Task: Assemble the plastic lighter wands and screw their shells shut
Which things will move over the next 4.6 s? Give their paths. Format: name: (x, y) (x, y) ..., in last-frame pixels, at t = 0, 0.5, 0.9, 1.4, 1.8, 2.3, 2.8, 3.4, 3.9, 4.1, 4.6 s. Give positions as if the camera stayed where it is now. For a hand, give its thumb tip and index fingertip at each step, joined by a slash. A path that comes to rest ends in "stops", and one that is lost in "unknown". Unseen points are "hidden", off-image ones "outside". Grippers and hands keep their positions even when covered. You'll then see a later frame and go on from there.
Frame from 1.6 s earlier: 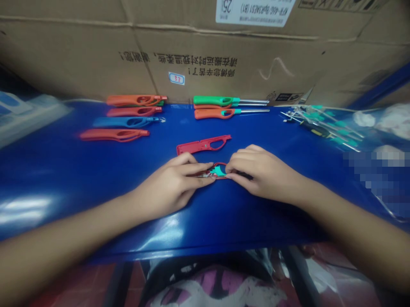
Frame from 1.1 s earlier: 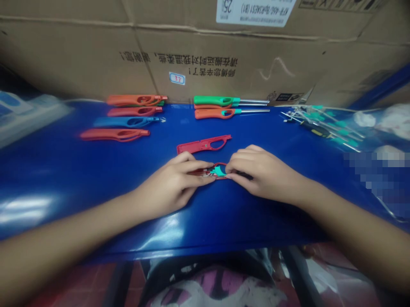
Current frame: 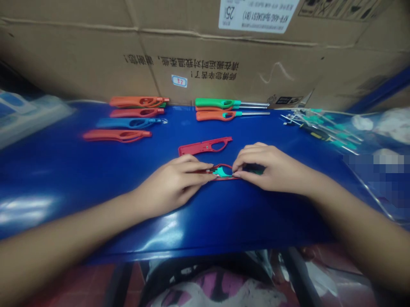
red lighter wand with green trigger and metal tube: (218, 173) (214, 175) (214, 175) (214, 175) (214, 177) (214, 177) (215, 177) (215, 171) (215, 171) (216, 170) (218, 164)
red shell cover half: (205, 146) (207, 145) (211, 148) (215, 163) (213, 172) (214, 173) (214, 173) (214, 167) (215, 168) (215, 167) (218, 160)
left hand: (204, 182)/(219, 178) (195, 156)/(201, 150) (193, 149)/(196, 147) (200, 157)/(203, 156) (201, 184)/(203, 170) (200, 183)/(206, 170) (200, 182)/(208, 171) (203, 177)/(206, 167) (207, 178)/(209, 172) (206, 177)/(208, 170) (202, 173)/(208, 163)
right hand: (236, 174)/(235, 175) (240, 158)/(233, 159) (234, 160)/(227, 134) (228, 174)/(225, 158) (227, 182)/(222, 167) (227, 181)/(220, 167) (226, 184)/(219, 168) (225, 174)/(223, 162) (227, 174)/(228, 172) (228, 172)/(230, 170) (234, 166)/(237, 163)

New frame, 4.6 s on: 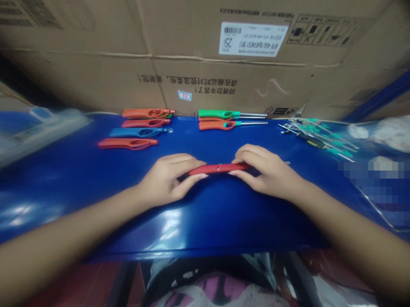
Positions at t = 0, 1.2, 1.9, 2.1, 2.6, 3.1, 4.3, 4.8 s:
red lighter wand with green trigger and metal tube: (218, 170) (218, 166) (217, 171) (219, 174) (222, 173) (221, 175) (217, 155) (214, 160)
red shell cover half: (218, 166) hidden (216, 173) (218, 176) (221, 174) (220, 177) (216, 157) (213, 162)
left hand: (205, 178)/(210, 169) (204, 153)/(204, 155) (207, 180)/(209, 173) (209, 184)/(212, 174) (206, 182)/(213, 171) (210, 184)/(215, 173) (198, 164)/(205, 155) (201, 169)/(207, 160)
right hand: (233, 172)/(236, 169) (231, 180)/(227, 163) (235, 174)/(234, 171) (234, 178)/(234, 173) (235, 176)/(241, 174) (229, 181)/(237, 181) (250, 153)/(249, 152) (244, 161)/(240, 158)

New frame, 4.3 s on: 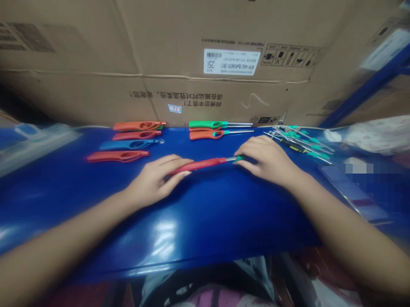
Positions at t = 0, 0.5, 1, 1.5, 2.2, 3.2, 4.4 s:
red lighter wand with green trigger and metal tube: (205, 164) (202, 169) (202, 177) (204, 173) (208, 174) (211, 176) (209, 181)
red shell cover half: (205, 166) (202, 171) (202, 178) hidden hidden hidden hidden
black and yellow screwdriver: (295, 147) (295, 147) (295, 147) (295, 147) hidden hidden (188, 121)
left hand: (188, 174)/(194, 165) (190, 179)/(196, 169) (195, 182)/(198, 182) (194, 180)/(200, 164) (193, 182)/(196, 172) (191, 183)/(195, 174) (190, 190)/(200, 176)
right hand: (237, 161)/(236, 159) (231, 169)/(228, 166) (231, 174)/(228, 174) (229, 171)/(227, 167) (253, 149)/(253, 143) unknown

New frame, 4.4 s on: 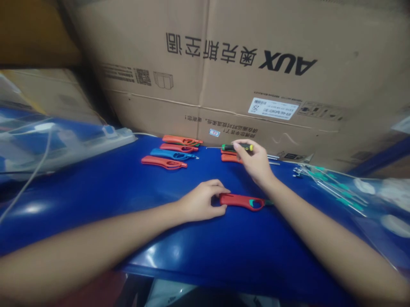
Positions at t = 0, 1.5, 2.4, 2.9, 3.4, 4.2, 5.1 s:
red lighter wand with green trigger and metal tube: (243, 202) (259, 210) (259, 210) (253, 212) (257, 213) stops
black and yellow screwdriver: (240, 148) (274, 181) (280, 197) (284, 194) (295, 194) (292, 193) (281, 190)
left hand: (224, 207)/(234, 195) (241, 211)/(239, 211) (243, 242)/(242, 243) (245, 239)/(249, 223) (247, 227)/(251, 210) (249, 227)/(254, 213) (250, 227)/(254, 212)
right hand: (234, 144)/(233, 144) (279, 167)/(276, 174) (270, 214)/(279, 181) (269, 204)/(288, 177) (273, 199)/(295, 176) (271, 202)/(294, 179) (269, 201)/(281, 173)

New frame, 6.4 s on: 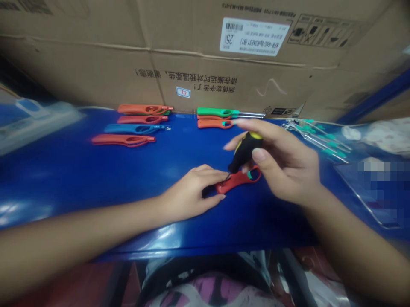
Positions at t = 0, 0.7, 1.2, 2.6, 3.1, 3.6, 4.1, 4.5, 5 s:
red lighter wand with green trigger and metal tube: (238, 179) (236, 181) (233, 183) (234, 183) (233, 183) (235, 181) (233, 184) (230, 184) (237, 180)
black and yellow screwdriver: (245, 151) (246, 164) (253, 163) (247, 165) (255, 163) (245, 159) (246, 166) (249, 168) (245, 161)
right hand: (254, 155)/(239, 127) (253, 165)/(238, 142) (245, 171)/(240, 147) (244, 169)/(234, 149) (245, 168)/(237, 145) (253, 165)/(233, 140) (245, 174)/(233, 153) (249, 177)/(234, 158) (250, 167)/(232, 143)

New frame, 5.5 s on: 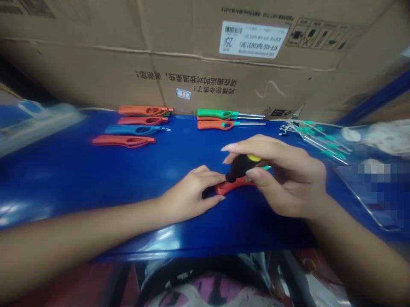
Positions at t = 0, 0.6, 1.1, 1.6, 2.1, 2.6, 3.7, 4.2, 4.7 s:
red lighter wand with green trigger and metal tube: (236, 183) (241, 185) (239, 180) (219, 119) stops
black and yellow screwdriver: (242, 165) hidden (296, 134) (302, 139) (296, 140) (301, 143) (312, 154) stops
orange-red empty lighter shell: (124, 141) (124, 141) (124, 141) (124, 141) (124, 141) (124, 141) (127, 138) (243, 195) (249, 170)
left hand: (224, 197)/(230, 189) (222, 195)/(232, 184) (217, 182)/(223, 173) (208, 122)/(208, 123) (207, 121)/(207, 116) (207, 125)/(208, 115) (139, 147)/(131, 145) (223, 195)/(224, 194) (215, 173)/(218, 158)
right hand: (248, 171)/(225, 148) (253, 159)/(246, 142) (283, 136)/(290, 135) (302, 155)/(294, 146) (292, 154)/(287, 147) (295, 151)/(293, 146) (249, 153)/(251, 158) (230, 200)/(225, 187) (246, 183)/(254, 178)

